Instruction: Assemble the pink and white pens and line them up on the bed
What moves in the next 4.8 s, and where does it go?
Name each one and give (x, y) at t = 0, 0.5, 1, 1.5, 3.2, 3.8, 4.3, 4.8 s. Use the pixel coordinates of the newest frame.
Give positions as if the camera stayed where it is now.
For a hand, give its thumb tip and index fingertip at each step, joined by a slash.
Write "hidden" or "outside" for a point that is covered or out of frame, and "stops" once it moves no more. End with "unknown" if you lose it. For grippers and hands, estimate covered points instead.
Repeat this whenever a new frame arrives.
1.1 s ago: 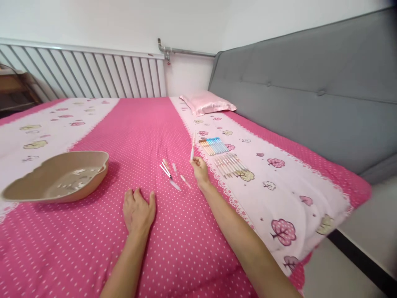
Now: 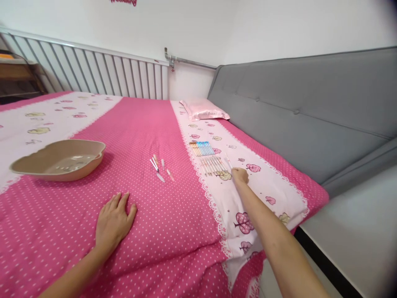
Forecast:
left hand: (133, 204)/(127, 193) (133, 204)/(127, 193) (133, 204)/(126, 193) (134, 205)/(127, 194) (121, 293)/(120, 227) (121, 294)/(121, 225) (121, 295)/(122, 224) (120, 297)/(121, 225)

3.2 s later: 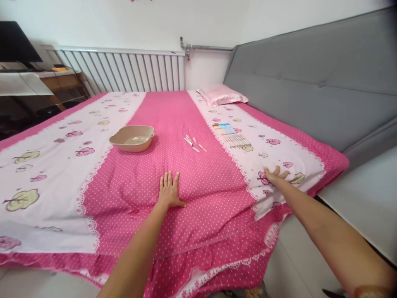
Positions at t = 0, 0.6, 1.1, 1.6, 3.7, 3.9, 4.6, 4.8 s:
left hand: (184, 206)/(177, 173) (184, 206)/(176, 173) (185, 206)/(176, 173) (185, 206)/(176, 173) (189, 201)/(175, 174) (188, 187)/(176, 172) (184, 136)/(184, 136) (185, 139)/(186, 139)

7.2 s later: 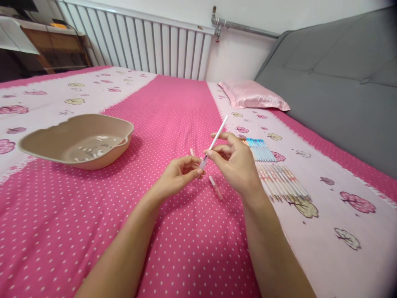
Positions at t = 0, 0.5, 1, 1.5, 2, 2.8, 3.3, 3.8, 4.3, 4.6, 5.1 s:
white pen refill: (218, 135) (215, 138) (205, 157) (195, 148) (180, 144) (183, 145) (201, 154) (209, 158) (208, 159) hidden hidden
translucent pen grip section: (202, 165) (202, 165) (202, 165) (194, 156) (182, 152) (183, 153) (198, 162) (204, 166) stops
pink pen barrel: (216, 188) (216, 188) (216, 188) (216, 188) (215, 187) (212, 160) (231, 131) (228, 131) (220, 135) (216, 137) (214, 139)
left hand: (206, 171)/(207, 168) (206, 171)/(208, 168) (206, 171)/(208, 168) (199, 161)/(198, 157) (188, 154)/(183, 151) (189, 156)/(184, 153) (204, 167)/(200, 163) (207, 173)/(207, 170) (208, 172)/(206, 169) stops
right hand: (208, 150)/(210, 137) (208, 154)/(203, 149) (215, 152)/(206, 135) (215, 152)/(210, 133) (213, 191)/(222, 189) (210, 168)/(210, 163) (223, 136)/(226, 134) (220, 137)/(224, 134) (212, 143)/(215, 136) (208, 146)/(211, 137) (206, 148)/(209, 138)

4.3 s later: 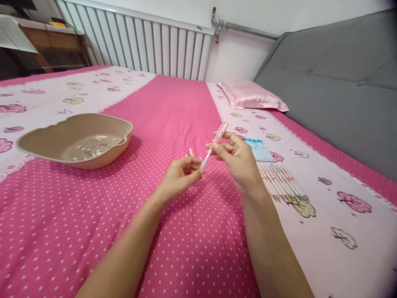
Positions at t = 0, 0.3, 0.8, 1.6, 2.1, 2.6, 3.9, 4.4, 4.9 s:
pink pen barrel: (219, 135) (215, 137) (213, 139) stops
right hand: (210, 143)/(214, 136) (207, 146)/(210, 137) (205, 148)/(208, 138) (205, 148)/(206, 139) (204, 149)/(207, 143) (205, 150)/(205, 143) (203, 153)/(206, 150) (205, 153)/(200, 147) (203, 154)/(208, 151)

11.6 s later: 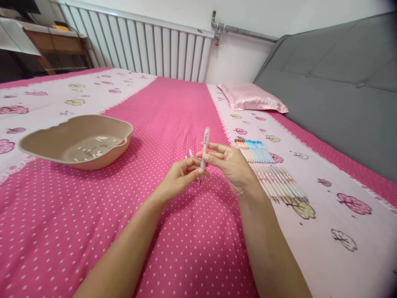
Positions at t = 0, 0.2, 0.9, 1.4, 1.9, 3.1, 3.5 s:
translucent pen grip section: (202, 169) (202, 169) (198, 170) (199, 172) (200, 173) (198, 174) (187, 165)
pink pen barrel: (205, 142) (205, 141) (203, 144) (206, 143) (204, 143) (198, 145) (182, 140)
left hand: (207, 171)/(207, 170) (207, 172)/(205, 171) (208, 177)/(196, 169) (202, 163)/(210, 167) (205, 167)/(211, 172) (207, 171)/(203, 171) (199, 162)/(189, 162)
right hand: (199, 156)/(202, 144) (199, 158)/(203, 146) (196, 158)/(199, 149) (201, 154)/(198, 146) (198, 155)/(200, 148) (195, 157)/(197, 150) (192, 163)/(193, 152)

